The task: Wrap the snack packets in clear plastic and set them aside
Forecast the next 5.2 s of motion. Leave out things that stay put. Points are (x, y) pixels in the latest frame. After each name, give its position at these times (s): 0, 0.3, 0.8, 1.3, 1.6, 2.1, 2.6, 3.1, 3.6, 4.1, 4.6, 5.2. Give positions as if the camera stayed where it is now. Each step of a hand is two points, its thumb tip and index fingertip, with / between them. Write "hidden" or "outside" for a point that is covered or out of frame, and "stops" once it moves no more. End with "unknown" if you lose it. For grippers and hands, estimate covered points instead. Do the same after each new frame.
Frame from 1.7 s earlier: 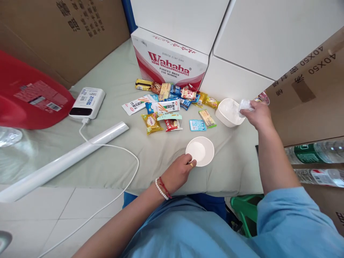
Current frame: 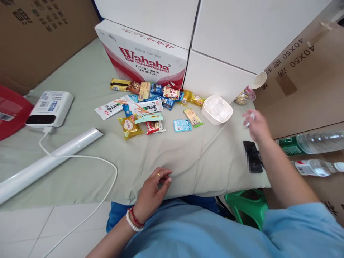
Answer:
clear plastic sheet: (249, 119) (207, 169) (185, 171) (177, 172) (168, 170) (169, 172) (164, 157) (164, 160) (169, 168) (192, 174) (177, 195) (173, 186)
left hand: (171, 178)/(173, 175) (187, 174)/(186, 170) (183, 175)/(182, 178) (173, 175)/(171, 177) (165, 170)/(164, 173) (157, 167)/(152, 168) (145, 164)/(140, 167) (154, 169)/(149, 172) (157, 178)/(154, 160) (148, 169)/(147, 166) (164, 174)/(166, 171) (146, 179)/(148, 177)
right hand: (242, 123)/(241, 119) (211, 158)/(204, 153) (186, 172)/(187, 163) (179, 175)/(180, 164) (178, 176)/(180, 167) (184, 163)/(187, 161) (182, 170)/(175, 170) (169, 174)/(170, 165) (187, 167)/(188, 166) (204, 157)/(205, 156) (194, 172)/(180, 165) (203, 189)/(210, 184)

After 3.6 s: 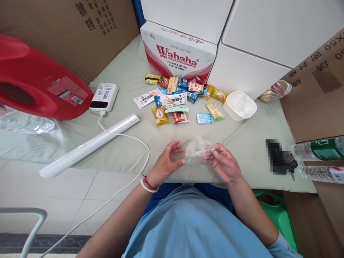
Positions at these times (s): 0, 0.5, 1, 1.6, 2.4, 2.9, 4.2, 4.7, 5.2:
clear plastic sheet: (197, 151) (216, 160) (204, 174) (200, 166) (209, 152) (200, 168) (188, 157) (190, 153) (192, 153)
left hand: (186, 159)/(180, 145) (178, 151)/(175, 149) (195, 154)/(194, 154) (177, 158)/(177, 158) (181, 155)/(183, 157) (181, 167)/(181, 162) (169, 158)/(171, 148) (179, 148)/(181, 137) (185, 154)/(182, 139)
right hand: (214, 151)/(213, 153) (228, 146)/(228, 146) (221, 156)/(205, 150) (229, 172)/(234, 170) (236, 145)/(233, 147) (230, 176)/(223, 177) (231, 169)/(226, 171) (218, 142)/(217, 132) (192, 102)/(189, 102)

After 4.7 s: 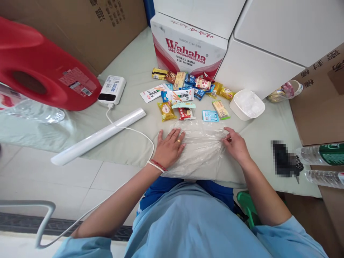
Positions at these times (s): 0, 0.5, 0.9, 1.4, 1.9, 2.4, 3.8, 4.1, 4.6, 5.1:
white snack packet: (182, 96) (182, 96) (179, 88) (156, 91) (163, 79) (197, 145) (195, 145) (194, 146) (199, 145) (203, 145)
white snack packet: (153, 93) (153, 93) (153, 93) (151, 95) (162, 83) (197, 147) (195, 146) (194, 147) (199, 145) (203, 146)
left hand: (184, 144)/(186, 134) (189, 151)/(187, 136) (188, 150)/(187, 136) (188, 150)/(187, 137) (187, 149)/(187, 136) (189, 153)/(185, 134) (182, 144)/(180, 132) (181, 144)/(180, 132) (179, 154)/(185, 142) (169, 159)/(172, 160)
right hand: (223, 140)/(223, 130) (199, 98)/(196, 98) (182, 87)/(181, 85) (155, 96)/(153, 90) (166, 90)/(172, 90) (199, 155)/(200, 143) (199, 152)/(197, 138) (199, 152)/(195, 139) (202, 167)/(201, 148) (223, 166)/(217, 165)

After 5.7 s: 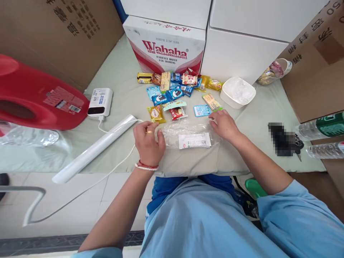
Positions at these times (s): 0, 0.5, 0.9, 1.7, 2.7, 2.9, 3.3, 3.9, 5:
clear plastic sheet: (188, 134) (192, 134) (192, 140) (198, 140) (196, 140) (189, 138) (191, 139) (198, 133) (246, 110)
white snack packet: (195, 140) (195, 140) (191, 140) (198, 138) (196, 140) (188, 138) (190, 139) (199, 133) (246, 109)
white snack packet: (195, 141) (195, 141) (191, 140) (199, 138) (196, 139) (187, 138) (189, 139) (200, 132) (249, 104)
left hand: (162, 133)/(162, 124) (189, 142)/(193, 136) (182, 146)/(189, 145) (190, 141)/(189, 140) (195, 150)/(200, 139) (195, 153)/(198, 141) (190, 137)/(187, 131) (207, 146)/(208, 146) (180, 152)/(180, 147)
right hand: (210, 122)/(207, 119) (192, 121)/(192, 120) (198, 146)/(190, 144) (196, 150)/(190, 147) (207, 136)/(207, 137) (197, 134)/(196, 136) (198, 137)/(195, 137) (210, 137)/(203, 142) (253, 108)/(250, 103)

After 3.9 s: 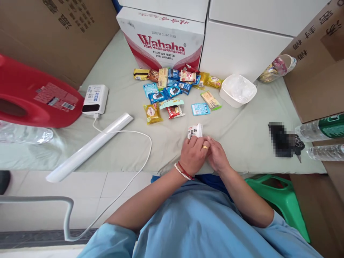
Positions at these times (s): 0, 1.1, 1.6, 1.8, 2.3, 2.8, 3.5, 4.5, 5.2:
clear plastic sheet: (195, 133) (246, 109) (268, 77) (277, 65) stops
white snack packet: (195, 133) (246, 108) (268, 77) (277, 65) stops
white snack packet: (195, 133) (249, 104) hidden hidden hidden hidden hidden hidden hidden
clear plastic sheet: hidden (239, 88) (239, 88) (239, 88) (238, 90) (270, 73) (199, 156) (198, 150) (191, 154)
left hand: (204, 146)/(205, 146) (176, 151)/(176, 146) unknown
right hand: (206, 137)/(200, 142) (253, 108)/(250, 102) unknown

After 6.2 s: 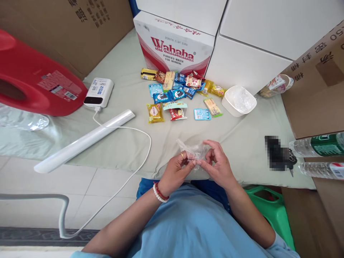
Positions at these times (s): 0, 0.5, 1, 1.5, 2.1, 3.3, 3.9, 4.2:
clear plastic sheet: (193, 152) (190, 161) (190, 152) (200, 151) (198, 145) (188, 146) (193, 145) (192, 143)
left hand: (199, 160)/(196, 162) (161, 145)/(156, 148) (214, 183)/(203, 158) (187, 151)/(188, 157) (180, 143)/(180, 149) (161, 141)/(157, 141) (174, 150)/(172, 138) (181, 163)/(176, 142)
right hand: (198, 161)/(201, 148) (223, 149)/(223, 151) (222, 145)/(223, 148) (233, 145)/(234, 144) (211, 144)/(210, 146) (216, 134)/(218, 136) (220, 145)/(221, 134) (214, 144)/(215, 125)

